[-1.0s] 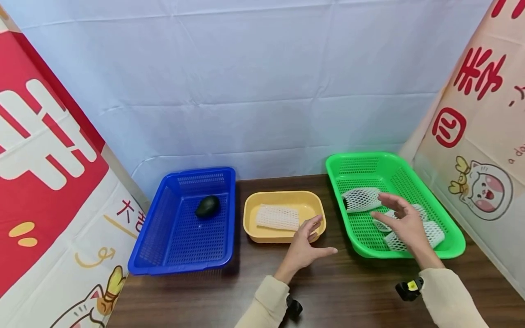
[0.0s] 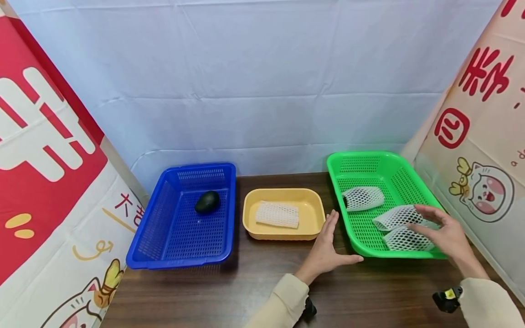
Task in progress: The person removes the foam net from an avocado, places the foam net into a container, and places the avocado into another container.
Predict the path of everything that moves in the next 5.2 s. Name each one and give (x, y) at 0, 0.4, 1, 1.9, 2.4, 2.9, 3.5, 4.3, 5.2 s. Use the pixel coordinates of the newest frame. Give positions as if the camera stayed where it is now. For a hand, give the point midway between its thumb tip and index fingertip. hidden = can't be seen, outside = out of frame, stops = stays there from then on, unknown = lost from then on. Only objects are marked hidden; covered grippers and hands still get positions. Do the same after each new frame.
white foam net sleeve: (408, 240) (408, 240) (408, 240) (408, 237) (402, 237) (400, 236) (400, 237) (399, 236) (398, 225)
dark green avocado: (406, 240) (406, 240) (406, 240) (405, 237) (400, 237) (397, 236) (397, 237) (396, 236) (394, 225)
left hand: (355, 232) (360, 232) (365, 229) stops
right hand: (416, 215) (417, 222) (416, 228) (415, 238) (406, 235) (402, 236) (401, 234) (402, 230) (400, 219)

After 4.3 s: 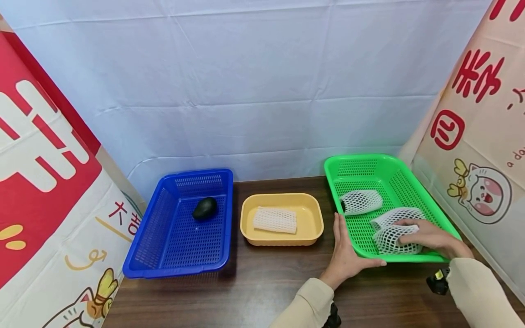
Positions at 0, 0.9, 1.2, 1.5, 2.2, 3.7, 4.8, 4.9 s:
white foam net sleeve: (398, 240) (396, 228) (392, 223) (388, 217) (370, 215) (338, 219) (315, 227) (313, 227)
dark green avocado: (395, 240) (392, 228) (388, 223) (384, 217) (363, 215) (331, 219) (310, 227) (307, 228)
right hand: (401, 233) (399, 222) (396, 218) (392, 213) (374, 212) (343, 217) (323, 225) (323, 225)

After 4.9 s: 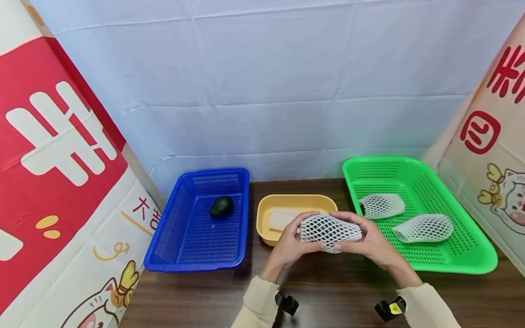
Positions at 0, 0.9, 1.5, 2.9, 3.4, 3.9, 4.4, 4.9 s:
white foam net sleeve: (330, 231) (307, 242) (301, 259) (297, 287) stops
dark green avocado: (324, 231) (302, 242) (297, 259) (293, 288) stops
left hand: (328, 229) (307, 240) (300, 257) (296, 286) (297, 287) (297, 287) (280, 276) (283, 285)
right hand: (340, 229) (329, 242) (321, 258) (318, 284) stops

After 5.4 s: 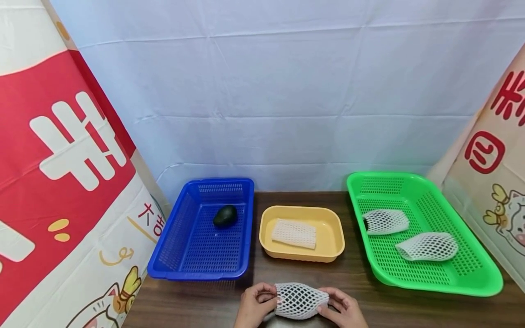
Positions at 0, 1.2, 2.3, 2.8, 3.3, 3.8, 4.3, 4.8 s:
white foam net sleeve: (300, 301) (304, 301) (312, 301) (322, 285) (324, 254) (322, 236) (314, 225) (308, 224)
dark green avocado: (297, 301) (294, 300) (289, 295) (282, 284) (263, 258) (239, 234) (230, 214) (227, 215)
left hand: (284, 296) (289, 296) (289, 291) (284, 281) (262, 259) (238, 235) (232, 215) (229, 213)
right hand: (323, 296) (327, 299) (329, 296) (348, 275) (347, 249) (341, 235) (332, 223) (326, 222)

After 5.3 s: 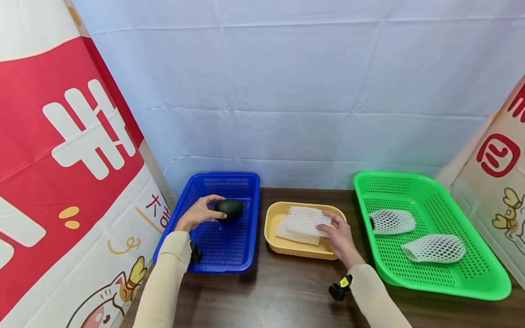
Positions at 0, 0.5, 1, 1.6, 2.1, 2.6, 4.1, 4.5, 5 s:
dark green avocado: (229, 210) (232, 220) (233, 227) (234, 226) (234, 226) (232, 238) (231, 245) stops
left hand: (232, 209) (235, 220) (236, 225) (237, 225) (237, 223) (234, 221) (235, 233) (236, 233) (235, 227)
right hand: (325, 218) (323, 220) (319, 226) (319, 228) (317, 231) (317, 231) (318, 223) (320, 221) (318, 218)

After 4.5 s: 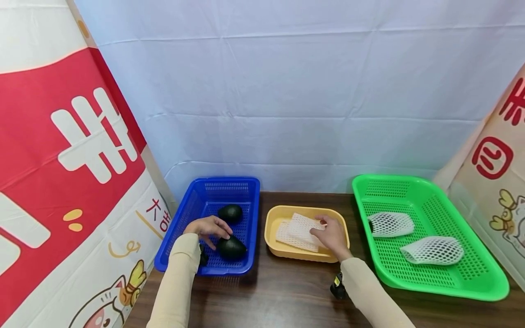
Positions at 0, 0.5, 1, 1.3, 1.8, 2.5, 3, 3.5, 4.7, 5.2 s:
left hand: (236, 236) (236, 230) (242, 209) (252, 198) (279, 198) (314, 213) (342, 227) (364, 245) unknown
right hand: (319, 224) (317, 220) (316, 215) (317, 211) (330, 202) (360, 194) (386, 198) (393, 203) (402, 211) (402, 213)

